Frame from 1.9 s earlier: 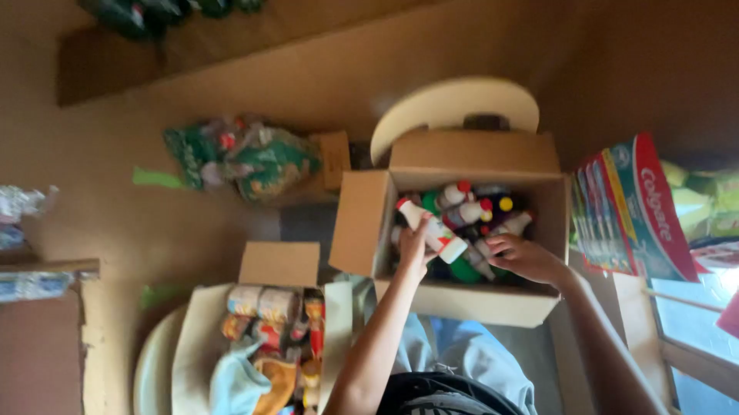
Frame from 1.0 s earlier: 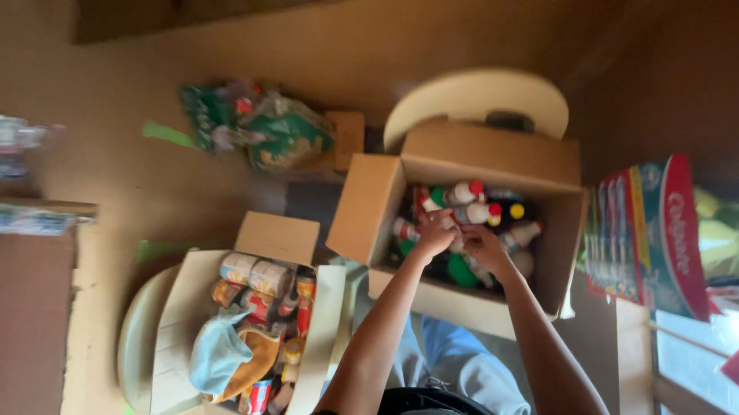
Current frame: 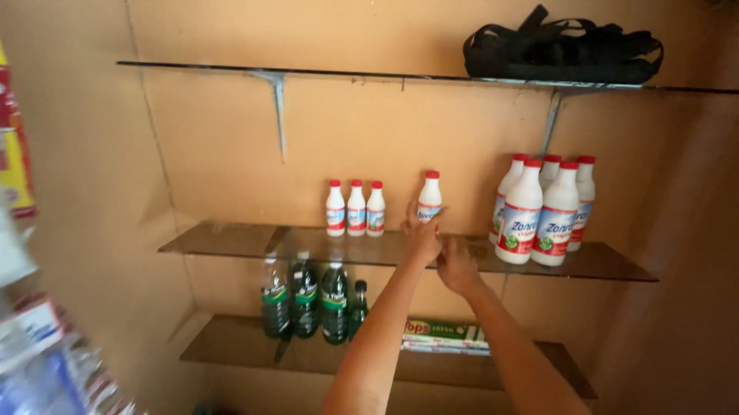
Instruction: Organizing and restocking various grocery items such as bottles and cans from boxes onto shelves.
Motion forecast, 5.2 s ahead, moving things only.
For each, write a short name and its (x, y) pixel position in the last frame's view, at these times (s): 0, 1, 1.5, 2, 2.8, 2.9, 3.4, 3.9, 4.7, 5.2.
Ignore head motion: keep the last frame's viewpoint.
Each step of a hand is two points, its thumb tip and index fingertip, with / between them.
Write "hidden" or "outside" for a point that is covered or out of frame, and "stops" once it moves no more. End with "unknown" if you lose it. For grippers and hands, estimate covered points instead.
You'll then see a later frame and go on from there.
medium white bleach bottle with red cap: (430, 202) (520, 379) outside outside hidden hidden hidden hidden hidden hidden
small white bleach bottle with red cap: (375, 210) (375, 210) (375, 210) (375, 210) (375, 210) (375, 210) (375, 210) (427, 213) (528, 245) outside
small white bleach bottle with red cap: (335, 209) (335, 209) (335, 209) (335, 209) (335, 209) (335, 209) (364, 216) (404, 206) (472, 227) hidden
left hand: (441, 233)/(445, 205) (488, 403)/(496, 396) outside outside (437, 299)/(436, 249) (421, 261)/(415, 213) (381, 228)/(357, 205) (423, 216)/(419, 195) (490, 265)/(452, 232) outside
right hand: (441, 256)/(442, 234) (512, 375)/(514, 340) outside outside (441, 296)/(441, 264) (423, 260)/(428, 230) (405, 244)/(425, 219) (421, 227)/(425, 198) (509, 256)/(523, 237) outside

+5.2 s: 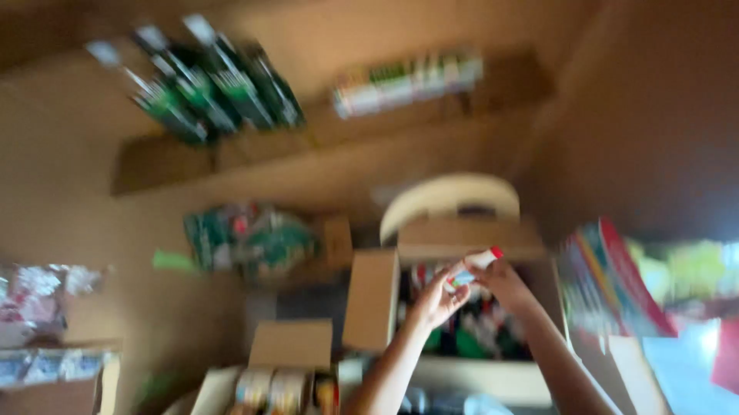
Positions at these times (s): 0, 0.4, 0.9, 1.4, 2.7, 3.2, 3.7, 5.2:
small white bleach bottle with red cap: (472, 267) (504, 354) (467, 357) stops
small white bleach bottle with red cap: hidden hidden hidden hidden (336, 130) (473, 362) (486, 411) hidden
left hand: (446, 269)/(456, 271) (472, 375)/(467, 355) (478, 373)/(470, 359) (470, 337)/(465, 314) (346, 161)/(354, 129) (466, 352)/(480, 336) (431, 377)/(431, 364) (367, 109)/(361, 74)
right hand: (470, 269)/(465, 259) (517, 351)/(509, 344) (512, 342)/(516, 333) (478, 341)/(472, 323) (390, 152)/(379, 130) (497, 347)/(492, 345) (499, 412)/(502, 410) (398, 201)/(370, 168)

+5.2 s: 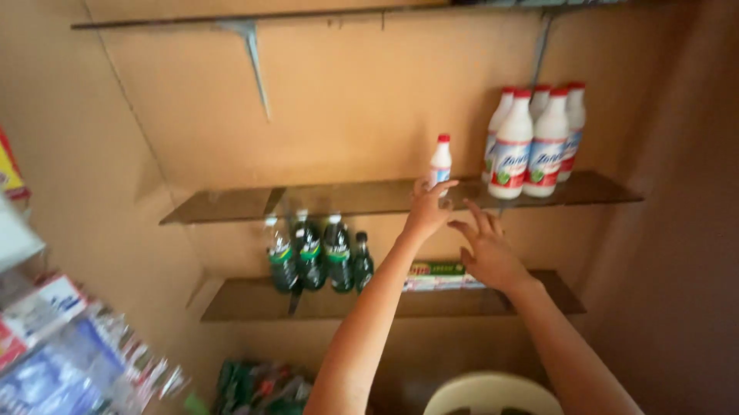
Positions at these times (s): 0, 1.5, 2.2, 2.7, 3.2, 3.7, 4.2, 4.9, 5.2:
small white bleach bottle with red cap: (440, 165) outside outside hidden hidden hidden hidden hidden hidden
large white Zonrox bleach bottle: (512, 145) (512, 145) (512, 145) (512, 145) (512, 145) (429, 161) (443, 259) outside outside
left hand: (450, 204)/(454, 183) outside outside (486, 389)/(485, 363) (442, 210)/(420, 184) (445, 186)/(423, 173) (437, 286)/(446, 267) outside outside
right hand: (462, 252)/(452, 221) outside outside (493, 387)/(493, 361) (468, 235)/(464, 211) (452, 227)/(446, 202) (485, 219)/(470, 194) outside outside

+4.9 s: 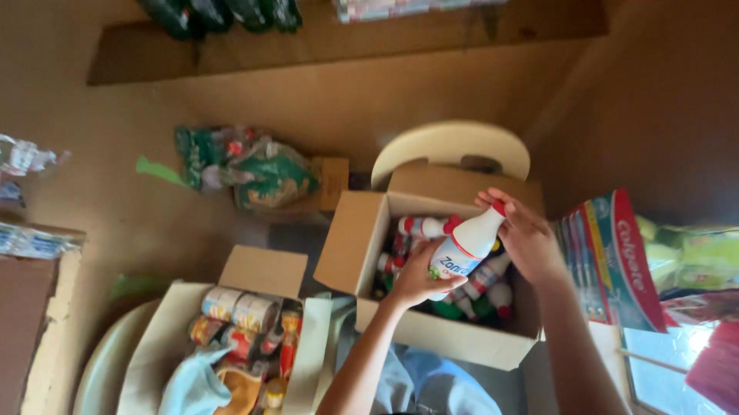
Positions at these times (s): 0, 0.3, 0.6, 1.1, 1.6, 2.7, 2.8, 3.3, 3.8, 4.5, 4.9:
large white Zonrox bleach bottle: (464, 250) (473, 263) (468, 278) (510, 281) (504, 268) stops
large white Zonrox bleach bottle: hidden hidden hidden hidden hidden outside outside (509, 238) (485, 319) (432, 271) hidden
left hand: (462, 283)/(451, 240) (459, 295)/(444, 253) (465, 304)/(449, 270) (500, 302)/(500, 278) (548, 150)/(569, 98) outside outside (457, 231)/(467, 229) (447, 320)/(447, 311) (417, 273)/(420, 252) (442, 169)/(441, 145)
right hand: (511, 204)/(495, 193) (507, 239)/(504, 230) (513, 272)/(511, 262) (504, 308)/(507, 295) (561, 138)/(562, 114) outside outside (531, 234)/(537, 218) (511, 303)/(515, 303) (443, 249)/(440, 242) (446, 180)/(438, 164)

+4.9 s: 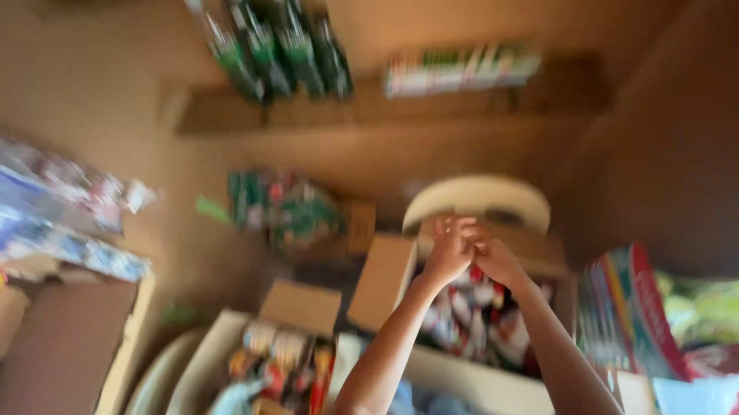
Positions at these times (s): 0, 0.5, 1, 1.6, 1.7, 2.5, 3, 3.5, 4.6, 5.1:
large white Zonrox bleach bottle: outside outside outside outside outside (488, 330) (487, 301) (502, 298) stops
left hand: (468, 245)/(468, 220) outside outside outside outside (473, 367)/(465, 326) (484, 355)/(489, 338) (565, 134)/(589, 78) outside outside
right hand: (472, 254)/(464, 236) outside outside outside outside (492, 341)/(501, 330) (490, 332)/(484, 315) (584, 125)/(578, 96) outside outside

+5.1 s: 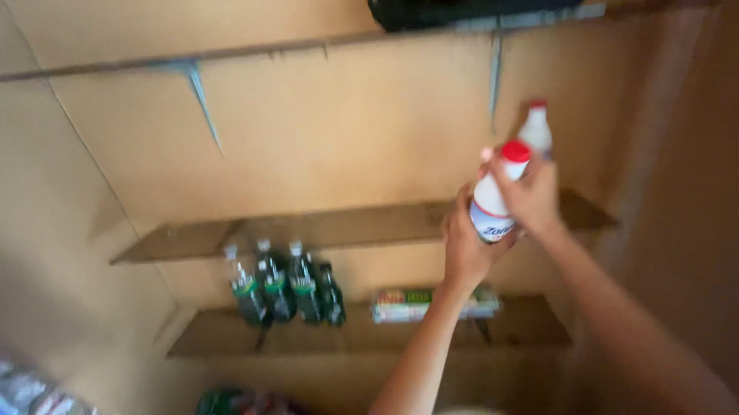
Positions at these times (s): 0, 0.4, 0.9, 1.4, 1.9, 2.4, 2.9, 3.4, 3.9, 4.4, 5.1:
large white Zonrox bleach bottle: (498, 196) outside outside outside outside outside outside outside outside outside outside
left hand: (522, 234)/(468, 185) outside outside outside outside outside outside outside outside outside outside
right hand: (489, 159)/(493, 163) outside outside outside outside outside outside outside outside outside outside

